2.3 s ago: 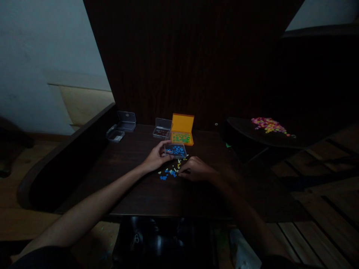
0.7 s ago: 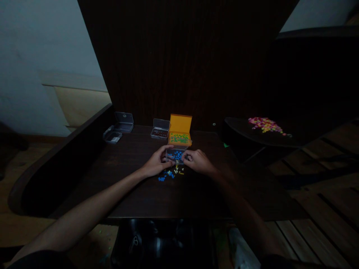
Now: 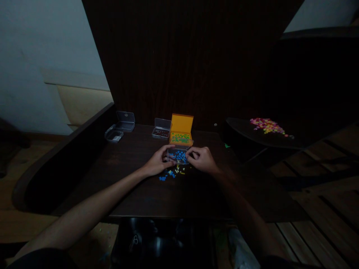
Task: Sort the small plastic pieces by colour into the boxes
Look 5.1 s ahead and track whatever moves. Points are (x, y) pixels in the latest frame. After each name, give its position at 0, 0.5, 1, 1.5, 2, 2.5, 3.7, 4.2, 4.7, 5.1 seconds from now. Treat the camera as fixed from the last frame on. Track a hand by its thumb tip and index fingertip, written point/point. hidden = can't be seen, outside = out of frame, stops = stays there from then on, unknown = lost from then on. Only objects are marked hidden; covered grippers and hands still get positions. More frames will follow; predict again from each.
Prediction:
clear plastic box of blue pieces: (178, 156) (176, 153) (175, 153) (178, 157) (177, 156) (178, 155) (174, 150) (172, 152) (173, 153) (171, 151)
small blue plastic piece: hidden (173, 174) (180, 162) (185, 162) (183, 161) (182, 156) hidden hidden hidden hidden
small blue plastic piece: hidden hidden hidden hidden hidden hidden (173, 170) (174, 156) (174, 157) hidden
left hand: (176, 164)/(176, 147) (174, 159)/(173, 144) (174, 159)/(172, 145) (177, 166)/(176, 149) (176, 164)/(176, 148) (176, 162)/(175, 147) (172, 158)/(170, 144) (174, 161)/(173, 145) (174, 162)/(173, 146) (171, 159)/(170, 143)
right hand: (186, 157)/(186, 159) (176, 179)/(174, 176) (180, 164)/(182, 164) (186, 163)/(185, 163) (190, 163)/(183, 163) (191, 164)/(182, 158) (174, 173)/(174, 170) (175, 159)/(174, 157) (176, 160)/(172, 158) (175, 164)/(172, 162)

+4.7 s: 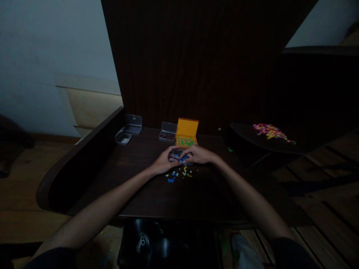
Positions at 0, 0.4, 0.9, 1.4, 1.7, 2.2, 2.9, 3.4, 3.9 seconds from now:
pinch of blue plastic pieces: hidden hidden hidden hidden (175, 174) (176, 174) (180, 168) (174, 153) (177, 157)
right hand: (184, 162)/(179, 160) (183, 166)/(180, 164) (178, 175)/(177, 175) (180, 176)/(179, 175) (177, 176)/(175, 176) (179, 177)/(177, 177) (182, 171)/(181, 171) (175, 156)/(174, 156) (179, 159)/(175, 158)

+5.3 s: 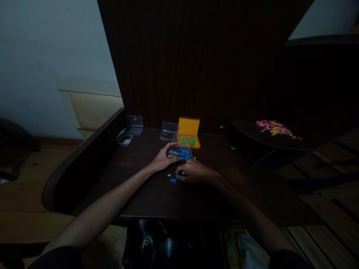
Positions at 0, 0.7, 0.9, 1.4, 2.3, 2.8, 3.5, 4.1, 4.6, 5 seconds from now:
pinch of blue plastic pieces: (177, 176) (180, 173) (183, 162) (177, 154) hidden hidden hidden hidden hidden hidden
pinch of blue plastic pieces: (173, 180) (173, 180) (173, 180) (173, 180) (173, 180) (175, 180) (174, 179) (172, 180) (170, 178) (182, 151)
right hand: (181, 178)/(177, 176) (183, 177)/(182, 173) (184, 165)/(183, 161) (179, 162)/(176, 158) (178, 184)/(174, 180) (178, 184)/(174, 180) (178, 180)/(172, 179) (174, 185)/(169, 181) (174, 179)/(171, 177) (186, 153)/(183, 152)

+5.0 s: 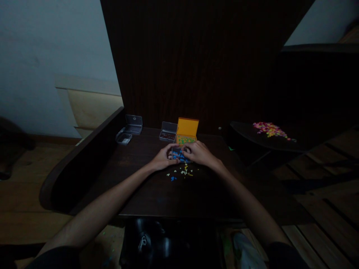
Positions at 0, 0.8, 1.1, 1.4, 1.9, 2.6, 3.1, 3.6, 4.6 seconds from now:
right hand: (185, 153)/(182, 152) (184, 152)/(180, 151) (181, 153)/(178, 152) (180, 153)/(177, 152) (180, 154)/(178, 153) (180, 152)/(179, 152) (178, 169)/(176, 168) (176, 179)/(173, 179) (187, 165)/(183, 164)

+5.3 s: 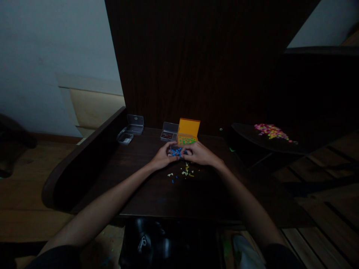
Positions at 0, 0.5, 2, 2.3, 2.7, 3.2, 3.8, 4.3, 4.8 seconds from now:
right hand: (184, 157)/(181, 157) (178, 150)/(177, 149) (185, 154)/(179, 156) (183, 163)/(178, 161) (176, 178)/(176, 178) (174, 181)/(176, 179) (174, 183)/(179, 177) (175, 181)/(178, 178) (176, 182)/(176, 180)

